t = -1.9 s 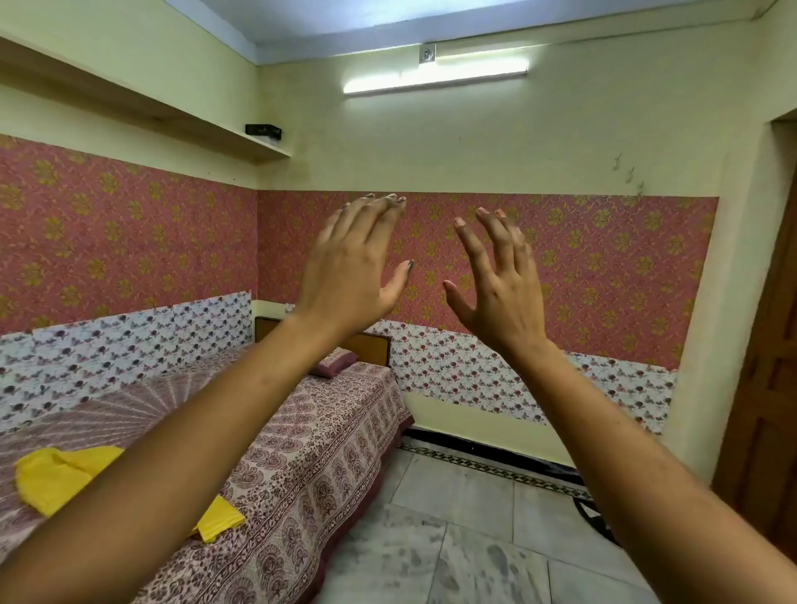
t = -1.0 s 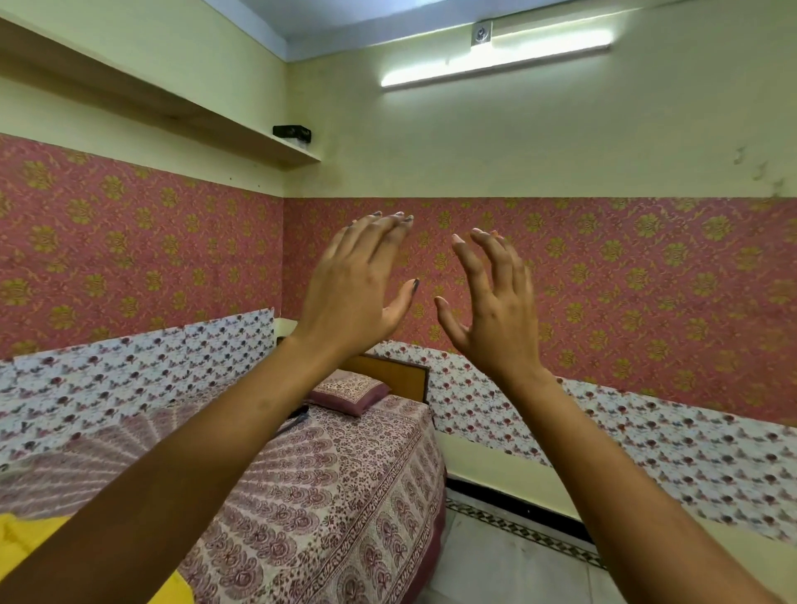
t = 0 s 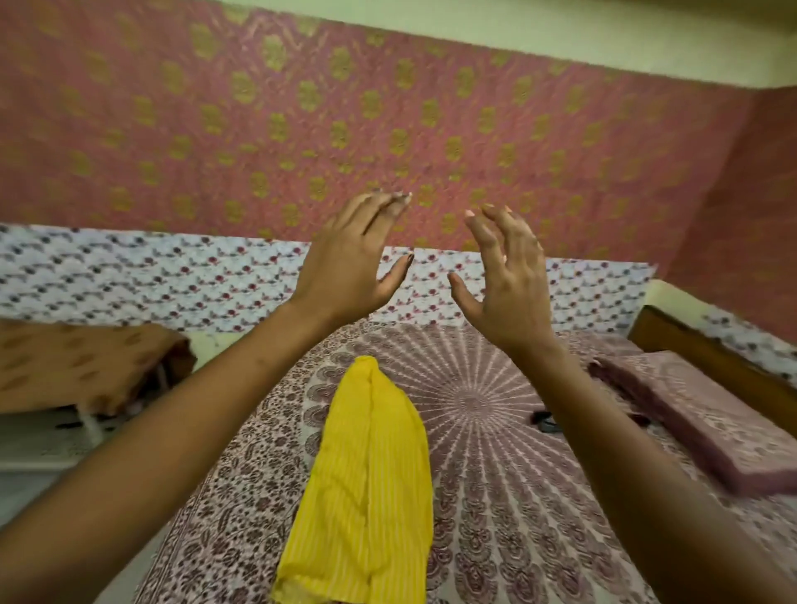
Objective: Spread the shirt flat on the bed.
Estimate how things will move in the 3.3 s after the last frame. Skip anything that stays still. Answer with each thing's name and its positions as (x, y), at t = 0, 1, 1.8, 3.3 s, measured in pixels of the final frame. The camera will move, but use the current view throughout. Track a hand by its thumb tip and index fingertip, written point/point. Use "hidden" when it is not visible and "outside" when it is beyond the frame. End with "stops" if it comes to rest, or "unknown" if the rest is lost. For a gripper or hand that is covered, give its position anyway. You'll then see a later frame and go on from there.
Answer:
yellow striped shirt: (367, 498) (367, 498) (378, 467) (418, 376)
left hand: (410, 249)/(401, 195) (381, 378)/(373, 369) (384, 381)/(383, 385) (369, 268)/(377, 271)
right hand: (453, 267)/(472, 211) (404, 387)/(407, 360) (395, 387)/(398, 389) (473, 274)/(477, 273)

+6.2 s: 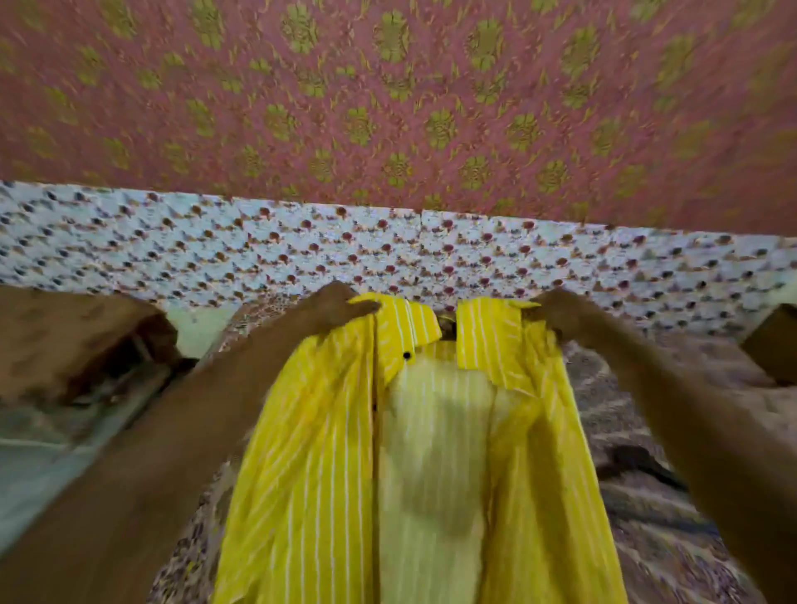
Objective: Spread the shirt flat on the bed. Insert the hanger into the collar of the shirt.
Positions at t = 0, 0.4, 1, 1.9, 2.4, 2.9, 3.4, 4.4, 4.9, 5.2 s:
yellow striped shirt: (423, 511) (411, 536) (404, 548) (406, 555) (412, 550) (405, 560) (392, 582) (407, 573) stops
left hand: (383, 304)/(354, 314) (359, 471)/(357, 459) (294, 532)/(293, 515) (304, 596)/(278, 589) outside outside outside outside outside outside
right hand: (519, 313)/(528, 320) (458, 473)/(464, 453) (354, 597)/(349, 582) (374, 509)/(391, 488) outside/(377, 589) outside outside outside outside outside

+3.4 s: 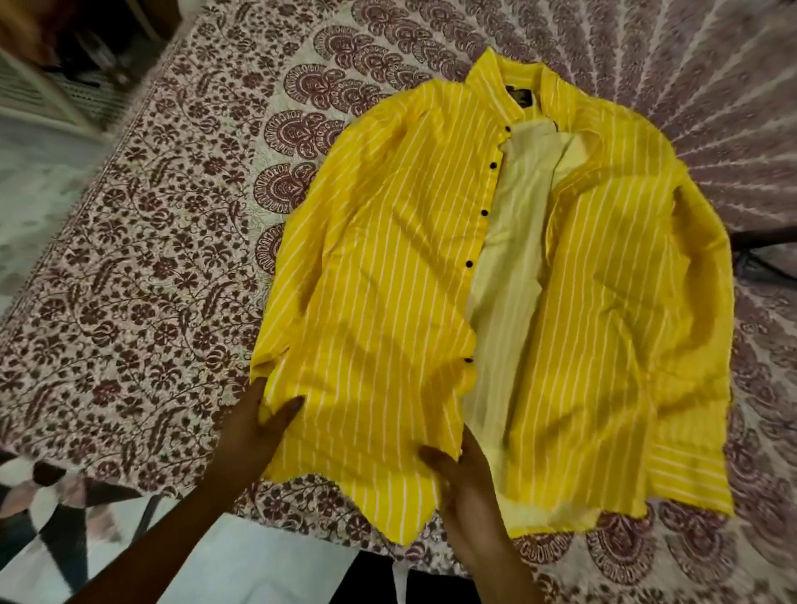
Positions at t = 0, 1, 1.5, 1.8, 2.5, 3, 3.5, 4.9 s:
yellow striped shirt: (492, 293) (495, 295) (509, 305) (502, 301) (500, 307) (492, 304) (491, 299) (517, 290)
left hand: (312, 399)/(289, 370) (466, 442)/(477, 434) (544, 397)/(556, 405) (498, 423)/(479, 408) (476, 457)/(478, 425) (467, 504)/(474, 477) (471, 455)/(468, 448) (525, 216)/(536, 227)
right hand: (418, 453)/(426, 406) (544, 480)/(544, 466) (600, 481)/(603, 473) (663, 479)/(687, 487) (652, 517)/(649, 501) (661, 595)/(644, 556) (592, 550)/(589, 522) (576, 232)/(569, 227)

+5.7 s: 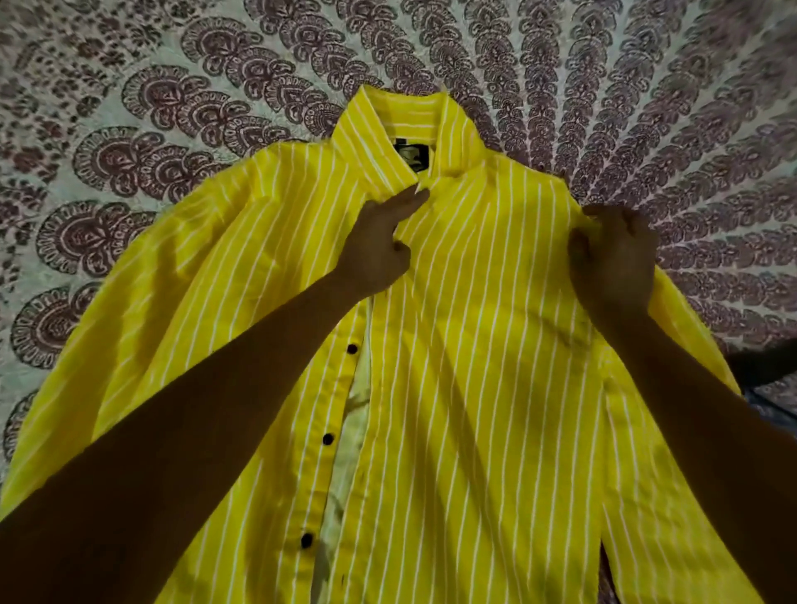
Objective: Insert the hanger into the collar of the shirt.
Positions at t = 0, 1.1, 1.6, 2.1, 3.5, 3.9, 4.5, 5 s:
yellow striped shirt: (374, 423) (366, 426) (363, 441) (362, 484) (338, 489) (315, 519) (314, 539) (313, 532)
left hand: (401, 250)/(429, 193) (394, 202)/(406, 147) (413, 375)/(377, 356) (403, 444)/(392, 434) outside outside outside outside
right hand: (580, 232)/(582, 215) (587, 216)/(600, 198) (659, 365)/(632, 386) (564, 398)/(549, 413) outside outside outside outside

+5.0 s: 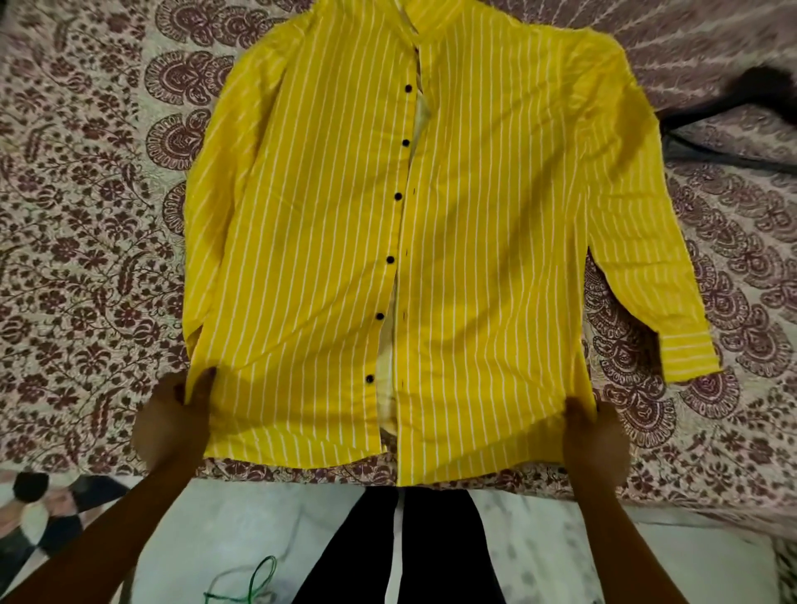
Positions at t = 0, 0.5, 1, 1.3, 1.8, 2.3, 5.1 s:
yellow striped shirt: (405, 224) (403, 224) (412, 229) (408, 233) (418, 225) (467, 197) (391, 205)
black clothes hanger: (747, 115) (747, 115) (747, 115) (747, 115) (747, 115) (747, 115) (459, 109)
left hand: (212, 368)/(193, 390) (374, 432)/(390, 387) (424, 424)/(419, 372) (538, 342)/(538, 302) (611, 271)/(609, 235) (596, 209)/(605, 191) (273, 153)/(264, 116)
right hand: (573, 400)/(591, 412) (400, 432)/(402, 413) (491, 372)/(483, 370) (686, 314)/(723, 332) outside (781, 216)/(759, 217) (468, 166)/(477, 142)

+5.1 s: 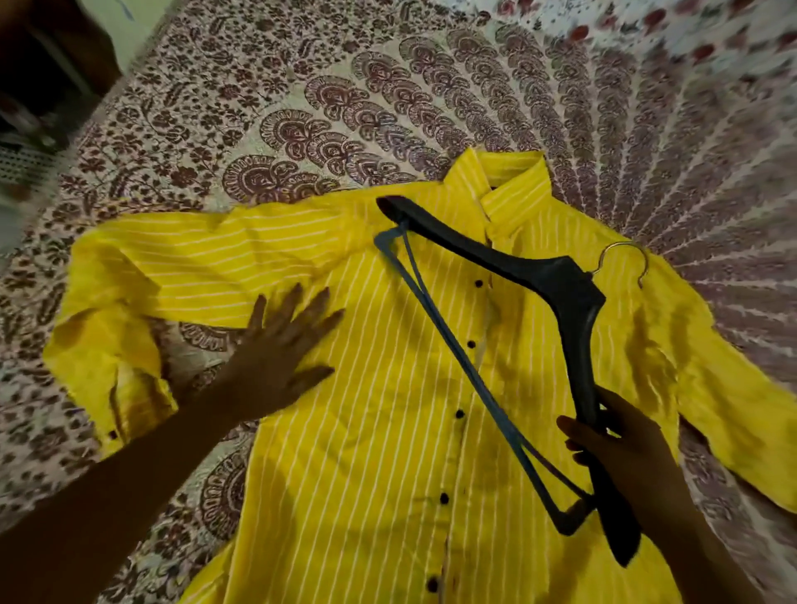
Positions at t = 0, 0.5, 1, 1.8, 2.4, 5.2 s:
yellow striped shirt: (455, 436) (450, 424) (472, 397) (481, 373) stops
black clothes hanger: (536, 318) (637, 301) (645, 266) (541, 253) (534, 217) hidden
left hand: (325, 352)/(322, 302) (263, 276)/(243, 232) (452, 227)/(466, 220) (464, 178)/(455, 172) (516, 251)/(516, 242) unknown
right hand: (558, 419)/(566, 384) (649, 392)/(652, 367) (667, 338)/(682, 297) (589, 294)/(585, 256) (580, 182)/(557, 185) (618, 197)/(610, 203)

